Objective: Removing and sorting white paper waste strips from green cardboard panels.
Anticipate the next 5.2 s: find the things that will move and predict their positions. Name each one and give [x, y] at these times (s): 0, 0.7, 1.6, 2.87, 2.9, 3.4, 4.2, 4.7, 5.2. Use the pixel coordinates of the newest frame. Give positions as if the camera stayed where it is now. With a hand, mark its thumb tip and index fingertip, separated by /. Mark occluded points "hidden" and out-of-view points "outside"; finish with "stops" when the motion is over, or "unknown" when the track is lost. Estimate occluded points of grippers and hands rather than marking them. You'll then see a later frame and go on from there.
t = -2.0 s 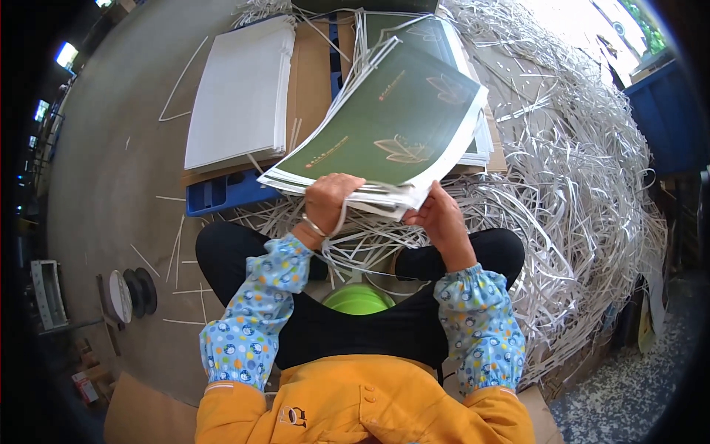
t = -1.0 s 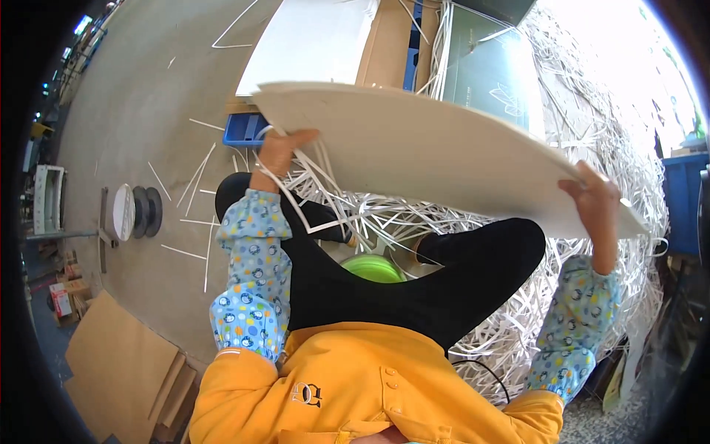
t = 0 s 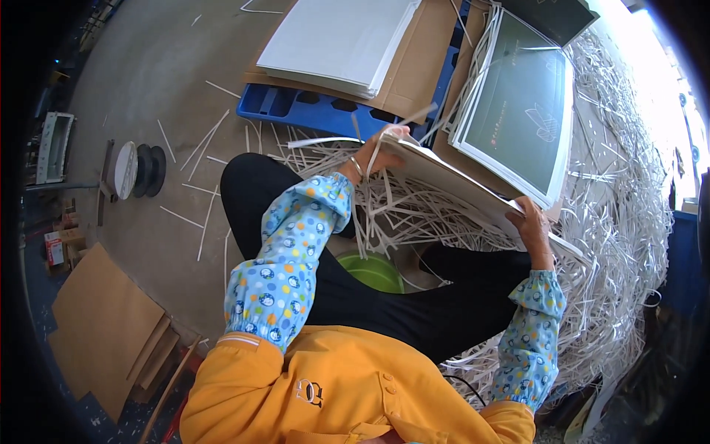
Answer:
bundle of green cardboard panels with white backs: [464, 189] [479, 199] [474, 202] [470, 210] [471, 211] [457, 201] [453, 186] [462, 192] [445, 188]
bunch of white paper waste strips: hidden hidden hidden [632, 361] [618, 375] hidden hidden hidden hidden
tangle of white paper waste strips: [375, 189] [370, 201] [365, 209] [379, 206] [379, 208] [376, 198] [335, 148] [339, 163] hidden
left hand: [405, 163]/[410, 135] [406, 168]/[404, 151] [412, 168]/[410, 165] [406, 172]/[406, 162] [406, 172]/[406, 162] [404, 171]/[395, 151] [318, 142]/[322, 125] [426, 140]/[417, 123] [384, 129]/[370, 104]
right hand: [510, 213]/[519, 205] [446, 178]/[453, 166] [416, 178]/[423, 175] [640, 355]/[646, 351] [636, 366]/[644, 363] [503, 235]/[512, 215] [504, 218]/[512, 217] [503, 218]/[510, 215] [489, 210]/[491, 210]

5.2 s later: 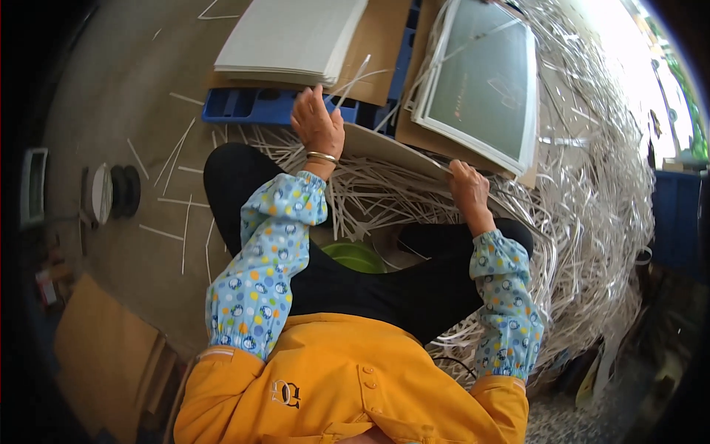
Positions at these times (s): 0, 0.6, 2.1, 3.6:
bundle of green cardboard panels with white backs: [405, 159] [450, 174] [598, 91] [366, 85]
bunch of long white paper strips: hidden [346, 103] [368, 102] hidden
left hand: [337, 109]/[321, 87] [433, 153]/[433, 155] [370, 143]/[369, 137] [266, 112]/[279, 107]
right hand: [452, 174]/[455, 173] [530, 212]/[532, 212] [657, 205]/[656, 191] [521, 43]/[515, 41]

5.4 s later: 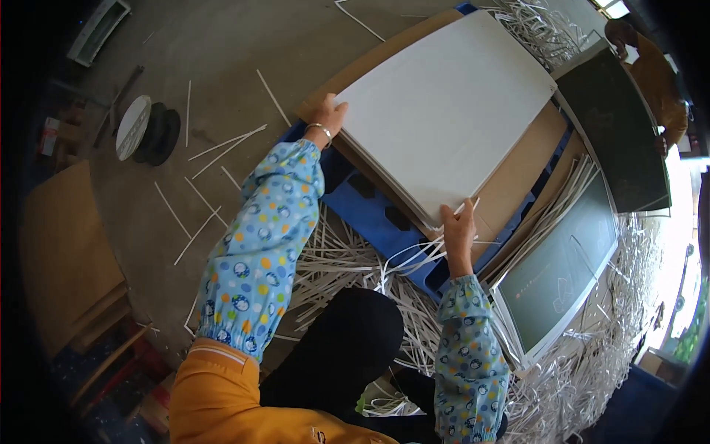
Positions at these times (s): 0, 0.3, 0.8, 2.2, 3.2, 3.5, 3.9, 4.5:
bundle of green cardboard panels with white backs: [444, 111] [450, 113] [457, 117] stops
bundle of green cardboard panels with white backs: [557, 266] [557, 266] [557, 266] [550, 279] [547, 288] [546, 289] [542, 282] [545, 288]
left hand: [346, 104]/[334, 95] [346, 106]/[333, 95] [347, 154]/[348, 138] [501, 260]/[497, 258] [502, 272]/[498, 267] [497, 273]/[493, 268] [491, 267]/[484, 256] [515, 270]/[507, 263]
right hand: [445, 209]/[468, 203] [444, 210]/[449, 214] [440, 306]/[451, 299] [478, 358]/[484, 352] [480, 360]/[487, 356] stops

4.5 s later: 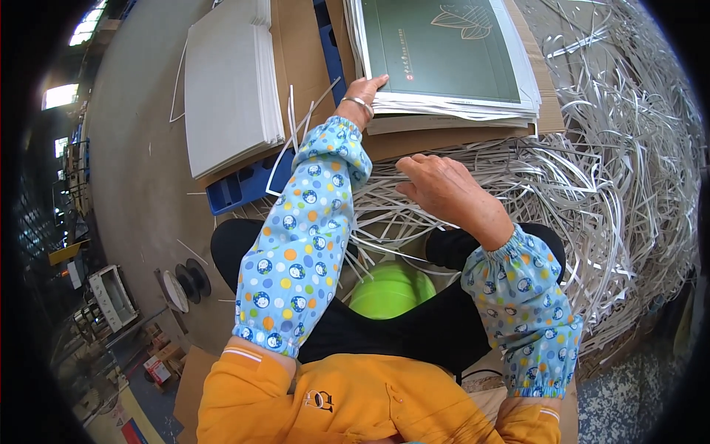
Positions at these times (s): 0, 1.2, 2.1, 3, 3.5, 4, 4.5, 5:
bundle of green cardboard panels with white backs: [439, 44] [406, 83] [277, 195] [323, 184] [361, 164] [338, 187] [347, 182] [375, 173]
looped white paper waste strips: hidden [333, 85] [176, 295] [264, 227] [271, 223] hidden hidden hidden
left hand: [387, 74]/[383, 77] [365, 180]/[336, 145] [202, 290]/[191, 288] [253, 192]/[246, 177] [231, 196]/[217, 193] [249, 180]/[253, 174] [253, 174]/[248, 171] [289, 184]/[285, 169]
right hand: [405, 187]/[413, 174] [492, 145]/[491, 137] [433, 144]/[430, 121] [441, 174]/[456, 172] [442, 160]/[449, 157] [446, 172]/[454, 170] [448, 164]/[449, 157] [443, 159]/[454, 157]

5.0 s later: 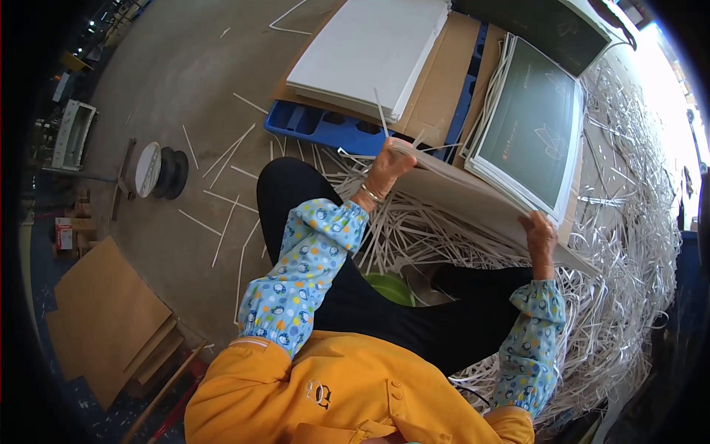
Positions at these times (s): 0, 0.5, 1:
bundle of green cardboard panels with white backs: [477, 200] [462, 206] [480, 220]
left hand: [411, 160]/[404, 147] [403, 175]/[392, 156] [406, 189]/[404, 182]
right hand: [518, 219]/[525, 221] [505, 217]/[514, 215] [407, 189]/[414, 189]

